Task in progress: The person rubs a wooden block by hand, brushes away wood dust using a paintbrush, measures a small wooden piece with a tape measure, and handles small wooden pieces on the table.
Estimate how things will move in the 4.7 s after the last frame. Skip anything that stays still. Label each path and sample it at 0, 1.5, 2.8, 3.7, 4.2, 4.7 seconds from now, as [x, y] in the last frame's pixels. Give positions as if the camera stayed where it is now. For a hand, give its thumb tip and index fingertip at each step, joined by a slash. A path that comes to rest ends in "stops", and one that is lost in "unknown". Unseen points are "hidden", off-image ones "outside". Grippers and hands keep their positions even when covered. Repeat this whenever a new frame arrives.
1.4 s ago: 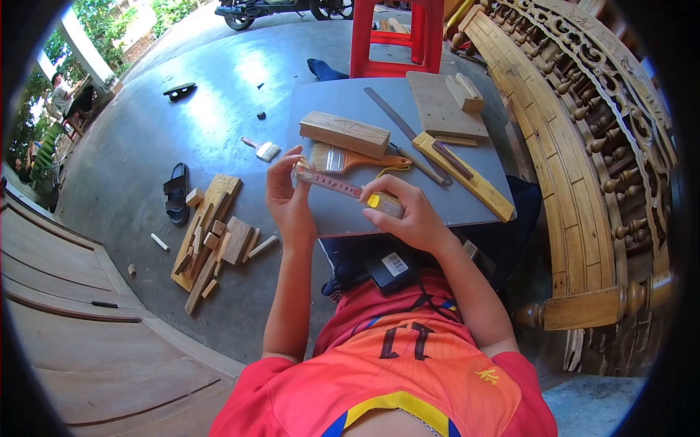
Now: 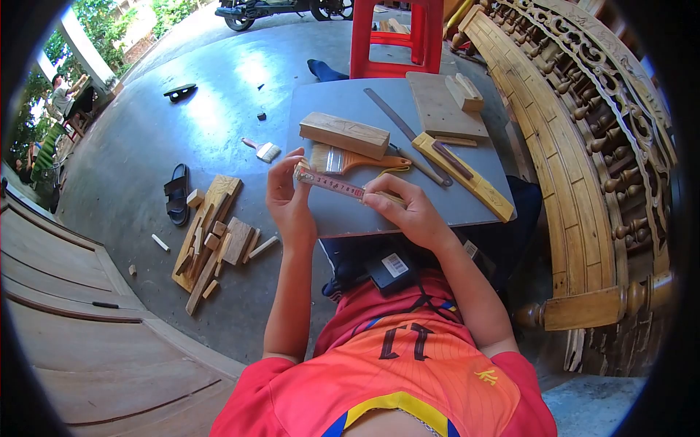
small wooden piece: [302, 168] [303, 169] [313, 175] [331, 161] [327, 159] [337, 162]
left hand: [309, 172]/[296, 157] [311, 172]/[298, 157] [322, 174]/[306, 160] [344, 181]/[331, 162] [331, 173]/[338, 163] [345, 179]/[341, 164]
right hand: [371, 199]/[369, 201] [367, 201]/[370, 202] [370, 200]/[369, 189] [380, 187]/[376, 179] stops

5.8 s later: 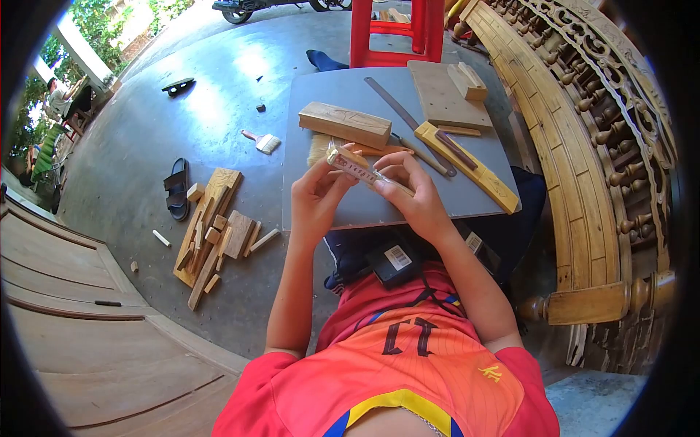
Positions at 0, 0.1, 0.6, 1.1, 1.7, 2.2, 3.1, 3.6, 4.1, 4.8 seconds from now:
small wooden piece: [350, 160] [351, 159] [353, 160] [350, 162] [352, 162] [351, 165] [336, 168] [330, 175] stops
left hand: [351, 175]/[346, 146] [350, 175]/[346, 146] [346, 176]/[350, 148] [351, 176]/[345, 149] [354, 177]/[344, 144] [351, 179]/[346, 154] [328, 166]/[332, 157] [313, 159]/[332, 158] [305, 158]/[328, 159] [308, 161]/[336, 152]

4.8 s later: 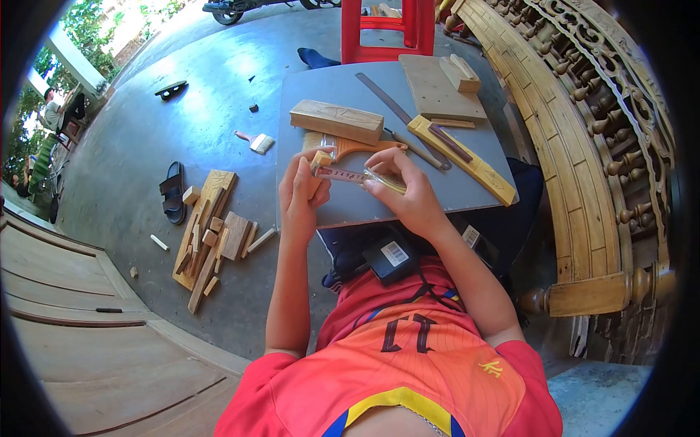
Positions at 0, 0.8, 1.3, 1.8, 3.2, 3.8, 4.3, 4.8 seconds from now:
tape measure: [385, 182] [385, 183] [384, 183] [387, 155] [328, 88] stops
small wooden piece: [317, 173] [326, 163] [354, 169] [350, 164] [367, 174] [351, 178] stops
thin chisel with wooden handle: [415, 150] [415, 150] [415, 150] [415, 150] [415, 150] [420, 185] [372, 180] [373, 191]
left hand: [299, 159]/[328, 150] [307, 158]/[334, 152] [344, 165]/[358, 159] [341, 162]/[354, 153] [360, 177]/[362, 156] [400, 192]/[413, 151] [375, 183]/[381, 160] [379, 190]/[385, 172]
right hand: [369, 184]/[375, 167] [375, 185]/[388, 152] [376, 187]/[383, 148] [395, 146]/[398, 124] [440, 161]/[445, 150] [411, 190]/[420, 178] [464, 174]/[480, 144] [455, 179]/[469, 148]

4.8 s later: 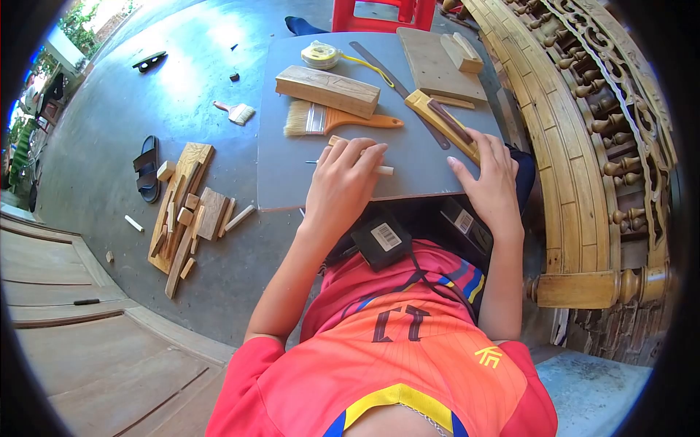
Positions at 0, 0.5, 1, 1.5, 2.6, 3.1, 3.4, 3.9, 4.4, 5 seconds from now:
small wooden piece: [337, 142] [337, 142] [337, 142] [337, 142] [337, 142] [337, 142] [337, 142] [345, 157] [340, 156] [346, 151]
large rectangular wooden block: [327, 91] [327, 91] [339, 86] [256, 128] [207, 201] stops
long yellow wooden slat: [455, 133] [455, 133] [455, 133] [455, 133] [459, 136] [480, 111] [508, 144] [472, 147] [456, 146] [448, 148]
thin chisel with wooden handle: [366, 168] [364, 166] [362, 175] hidden [418, 166] [408, 154] [403, 153] [404, 151] [369, 169] [373, 167]
left hand: [374, 168]/[382, 148] [374, 168]/[382, 152] [380, 166]/[374, 145] [271, 143]/[236, 108] [446, 166]/[425, 163] [436, 148]/[417, 148] [429, 156]/[421, 147] [432, 153]/[425, 145] [392, 173]/[381, 167] [401, 167]/[391, 160]
right hand: [456, 161]/[472, 130] [391, 130]/[405, 91] [381, 71]/[375, 84] [329, 114]/[315, 123] [475, 166]/[492, 145] [502, 162]/[499, 153] [519, 184]/[500, 174] [465, 194]/[461, 171] [451, 199]/[451, 178] [446, 201]/[446, 181]

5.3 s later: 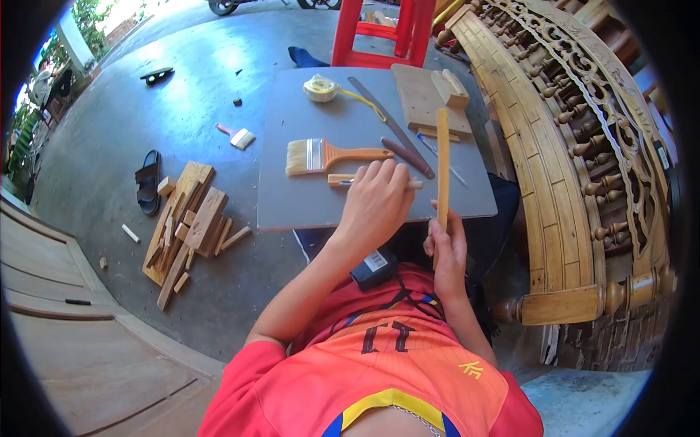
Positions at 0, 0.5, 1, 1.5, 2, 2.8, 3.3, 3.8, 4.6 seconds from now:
long yellow wooden slat: [443, 177] [446, 175] [447, 167] [493, 191] [492, 207] [496, 183] [455, 190] [435, 209] [426, 217]
thin chisel with wooden handle: [389, 184] [399, 181] [399, 175] [396, 168] [396, 168] [396, 164] [397, 164] [395, 165] [388, 166]
left hand: [408, 189]/[401, 181] [416, 185]/[411, 179] [419, 180]/[412, 173] [419, 168]/[404, 163] [416, 173]/[408, 162] [414, 166]/[403, 162] [413, 166]/[404, 163] [412, 166]/[403, 162] [406, 166]/[398, 160]
right hand: [433, 223]/[434, 204] [436, 222]/[435, 202] [435, 223]/[435, 203] [468, 230]/[476, 201] [469, 237]/[475, 213] [472, 227]/[479, 196] [444, 230]/[447, 206] [433, 242]/[426, 221] [422, 243]/[411, 227]

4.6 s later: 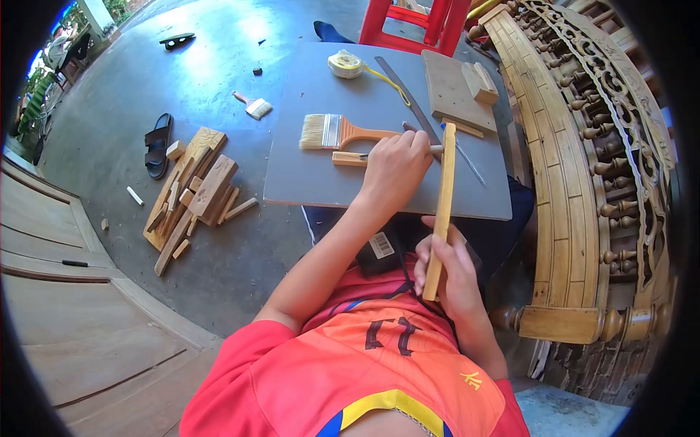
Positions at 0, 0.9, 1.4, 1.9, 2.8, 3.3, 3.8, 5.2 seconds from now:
long yellow wooden slat: [443, 211] [484, 196] [498, 211] [437, 219] [464, 196] [485, 205] [425, 208] [450, 218]
thin chisel with wooden handle: [409, 152] [401, 151] [398, 151] [394, 147] [386, 145] [382, 145] stops
left hand: [428, 155]/[421, 147] [421, 154]/[413, 151] [418, 154]/[410, 150] [417, 151]/[408, 147] [408, 148]/[400, 143] stops
right hand: [436, 238]/[426, 220] [481, 220]/[465, 199] [480, 219]/[465, 200] [445, 243]/[424, 229] [463, 220]/[439, 206] [477, 210]/[456, 195] [432, 233]/[405, 232] [437, 261]/[439, 228]

